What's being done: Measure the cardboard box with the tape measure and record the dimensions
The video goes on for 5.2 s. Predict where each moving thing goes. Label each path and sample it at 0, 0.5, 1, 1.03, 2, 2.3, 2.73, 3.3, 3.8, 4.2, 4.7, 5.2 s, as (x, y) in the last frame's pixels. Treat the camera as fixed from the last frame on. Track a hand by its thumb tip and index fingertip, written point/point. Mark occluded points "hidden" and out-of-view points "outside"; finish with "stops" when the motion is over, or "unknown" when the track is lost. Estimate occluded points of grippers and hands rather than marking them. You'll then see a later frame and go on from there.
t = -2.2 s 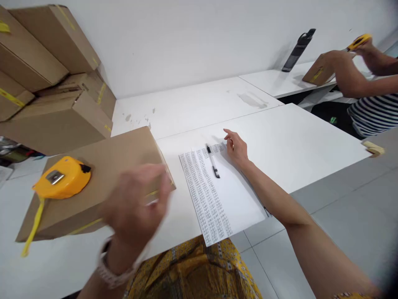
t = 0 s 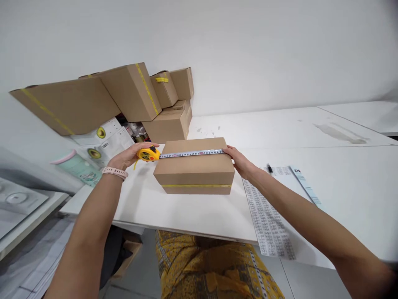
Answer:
yellow tape measure: (148, 154) (148, 154) (147, 156) (146, 158) (204, 239) (200, 240) (157, 202) (186, 219) (221, 243) (223, 235) (220, 235) hidden
cardboard box with yellow tape: (195, 165) (195, 165) (195, 165) (195, 165) (195, 165) (195, 165) (196, 166) (203, 160) (201, 157) (200, 155) (199, 157) (189, 165)
left hand: (155, 144)/(160, 146) (155, 145)/(161, 148) (153, 149)/(158, 147) (152, 150)/(158, 148) (199, 212)/(210, 214) (193, 221)/(205, 215) (154, 195)/(154, 190) (188, 214)/(185, 193) (225, 237)/(224, 220) (229, 234)/(227, 221) (224, 237)/(222, 222) unknown
right hand: (223, 148)/(222, 147) (223, 149)/(222, 149) (225, 149)/(231, 154) (226, 147)/(232, 152) (200, 142)/(206, 145) (201, 131)/(204, 137) (232, 173)/(226, 159) (224, 130)/(221, 137) (221, 128)/(212, 127) (219, 130)/(207, 128) (218, 131)/(208, 129) (236, 174)/(226, 165)

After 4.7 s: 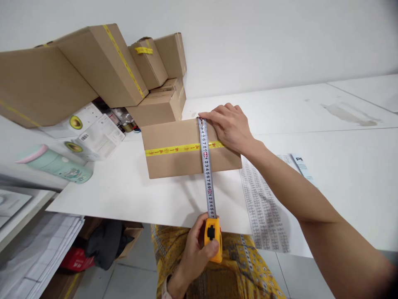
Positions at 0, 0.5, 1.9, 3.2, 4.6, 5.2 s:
yellow tape measure: (213, 239) hidden hidden (246, 205) stops
cardboard box with yellow tape: (192, 148) (180, 157) (174, 161) stops
pen with black cap: (285, 180) (285, 180) (326, 134) (323, 155) stops
right hand: (211, 118)/(199, 115) (232, 170)/(220, 159) (309, 145)/(303, 142) (285, 157)/(295, 164) stops

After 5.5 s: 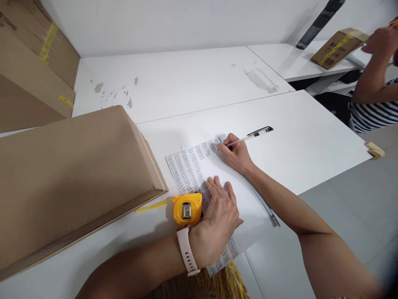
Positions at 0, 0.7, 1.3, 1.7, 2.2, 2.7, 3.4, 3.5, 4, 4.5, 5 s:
pen with black cap: (246, 138) (245, 137) (245, 137) (246, 137) (246, 137) (246, 137) (248, 136) (247, 136) (247, 135) (246, 135) (257, 135)
right hand: (218, 145)/(225, 149) (218, 144)/(226, 148) (218, 144)/(226, 148) (219, 145)/(227, 148) (218, 144)/(226, 148) (217, 145)/(226, 149) (219, 144)/(227, 148) (219, 144)/(227, 148) (220, 144)/(228, 147) (220, 144)/(227, 147) (226, 137)/(231, 142)

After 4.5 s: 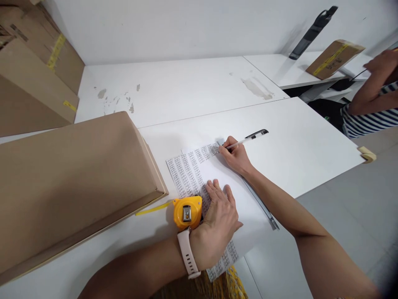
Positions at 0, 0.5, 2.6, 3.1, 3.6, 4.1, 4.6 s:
yellow tape measure: (187, 213) (187, 213) (138, 283) outside hidden outside outside
pen with black cap: (243, 140) (253, 140) (185, 233) stops
left hand: (236, 222)/(228, 188) (236, 221)/(227, 186) outside/(111, 295) unknown
right hand: (219, 148)/(226, 151) (225, 142)/(230, 146) unknown

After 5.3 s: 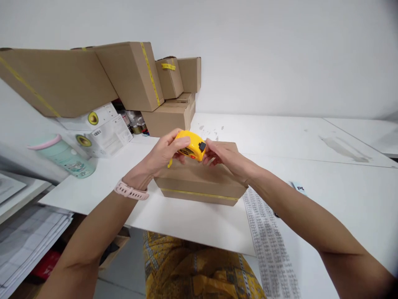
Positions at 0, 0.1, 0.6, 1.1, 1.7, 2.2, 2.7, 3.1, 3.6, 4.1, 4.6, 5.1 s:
yellow tape measure: (190, 145) (189, 148) (146, 148) (150, 147) (150, 149) (172, 189) (203, 211) (189, 227) (200, 236) (130, 223) (135, 180) (168, 193)
cardboard box with yellow tape: (201, 176) (201, 176) (201, 176) (201, 176) (201, 176) (201, 176) (201, 176) (201, 176) (201, 176) (201, 176) (205, 171) (189, 151)
left hand: (192, 140)/(191, 144) (190, 139)/(193, 144) (143, 140)/(148, 141) (148, 140)/(154, 141) (148, 141)/(153, 144) (177, 195)/(181, 180) (214, 216)/(210, 190) (193, 222)/(195, 204) (206, 232)/(207, 209) (133, 227)/(128, 197) (120, 178)/(132, 165) (175, 198)/(169, 175)
right hand: (203, 138)/(202, 157) (201, 145)/(206, 161) (245, 150)/(248, 161) (238, 154)/(238, 159) (236, 153)/(237, 159) (233, 155)/(237, 160) (209, 135)/(213, 141) (201, 141)/(207, 145) (200, 142)/(210, 146) (250, 147)/(238, 149) (237, 158)/(239, 155) (208, 157)/(210, 150)

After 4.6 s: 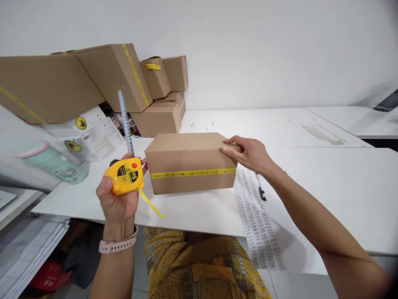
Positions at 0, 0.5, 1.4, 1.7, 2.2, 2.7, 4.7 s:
yellow tape measure: (125, 176) (159, 187) (139, 160) (155, 184) (173, 211) (172, 206) hidden
cardboard box with yellow tape: (192, 163) (177, 147) (195, 153) (194, 149) (190, 154) (190, 154) (183, 186)
left hand: (110, 174)/(122, 163) (166, 190)/(160, 171) (131, 152)/(139, 148) (159, 190)/(159, 165) (172, 202)/(182, 189) (176, 187)/(184, 183) unknown
right hand: (221, 149)/(224, 147) (197, 152)/(199, 145) (223, 126)/(226, 136) (220, 128)/(212, 130) (209, 126)/(202, 126) (200, 130)/(196, 136) (216, 232)/(190, 215)

